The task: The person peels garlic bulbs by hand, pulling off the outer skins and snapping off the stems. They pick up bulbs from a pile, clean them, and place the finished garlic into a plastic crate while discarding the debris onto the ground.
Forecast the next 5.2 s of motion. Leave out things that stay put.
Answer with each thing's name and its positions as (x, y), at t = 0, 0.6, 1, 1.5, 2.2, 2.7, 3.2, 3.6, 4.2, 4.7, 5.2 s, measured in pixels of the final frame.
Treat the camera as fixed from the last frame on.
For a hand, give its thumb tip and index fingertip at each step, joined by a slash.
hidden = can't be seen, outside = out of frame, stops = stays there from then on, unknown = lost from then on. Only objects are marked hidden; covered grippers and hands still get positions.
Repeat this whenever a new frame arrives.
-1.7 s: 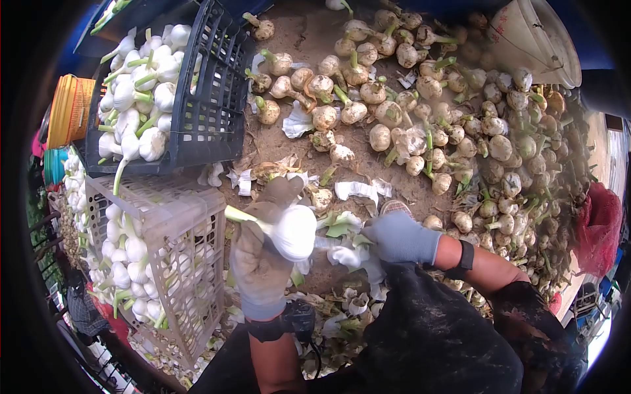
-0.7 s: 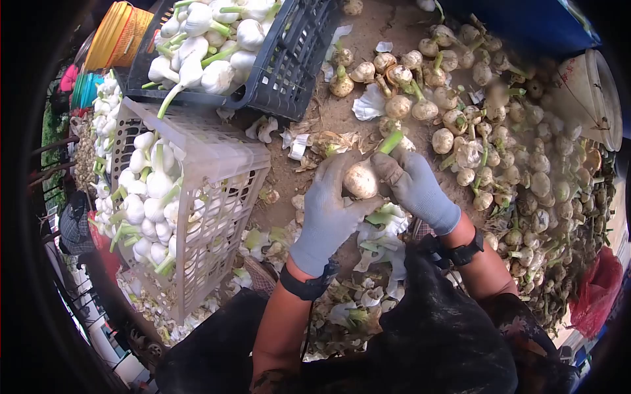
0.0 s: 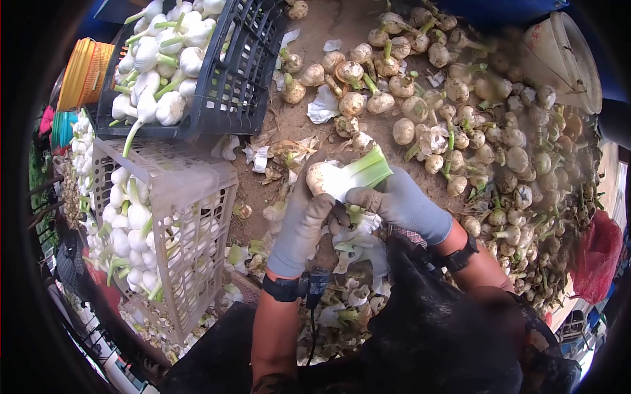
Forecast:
garlic bulb with green stem: (329, 180) (366, 219) (340, 170) (180, 225) (167, 204) hidden hidden hidden hidden hidden hidden
garlic bulb with green stem: hidden hidden hidden hidden hidden hidden (371, 160) (368, 203) (358, 187) (378, 208) hidden
left hand: (326, 193)/(330, 166) (302, 198)/(317, 202) (291, 174)/(294, 151) (158, 253)/(150, 206) (135, 216)/(140, 201) (188, 171)/(183, 151) (384, 180)/(361, 123) (374, 218)/(379, 178) (365, 210)/(343, 166) (377, 200)/(370, 177) (173, 190)/(173, 156)
right hand: (351, 189)/(349, 180) (383, 204)/(380, 188) (348, 189)/(347, 160) (391, 176)/(395, 165) (328, 253)/(301, 237) (422, 18)/(411, 10) (406, 124)/(407, 122) (379, 184)/(389, 189) (380, 199)/(386, 178) (404, 220)/(401, 207) (429, 239)/(423, 214)

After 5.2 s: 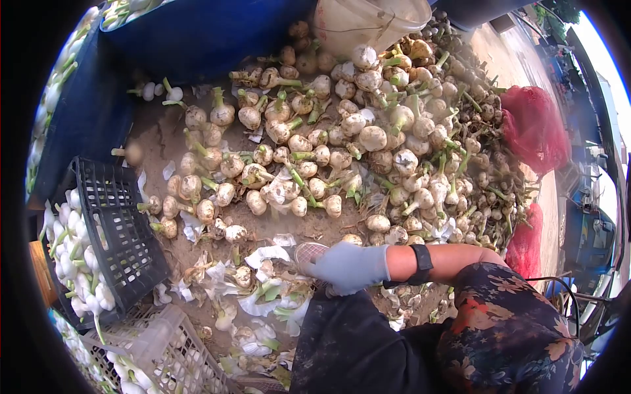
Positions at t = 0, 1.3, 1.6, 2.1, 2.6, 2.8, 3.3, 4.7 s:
garlic bulb with green stem: hidden hidden hidden (363, 76) (272, 267) (264, 278) (254, 275) hidden
left hand: (134, 357)/(122, 336) (235, 262)/(213, 242) (259, 263)/(241, 243) (259, 262)/(240, 243) (291, 277)/(260, 250) (282, 286)/(252, 262) (267, 287)/(243, 263) unknown
right hand: (327, 276)/(309, 260) (372, 84)/(365, 74) (355, 120)/(356, 101) (352, 84)/(349, 69) (267, 249)/(285, 240) (272, 263)/(277, 255) (267, 269)/(264, 261) (354, 128)/(340, 112)

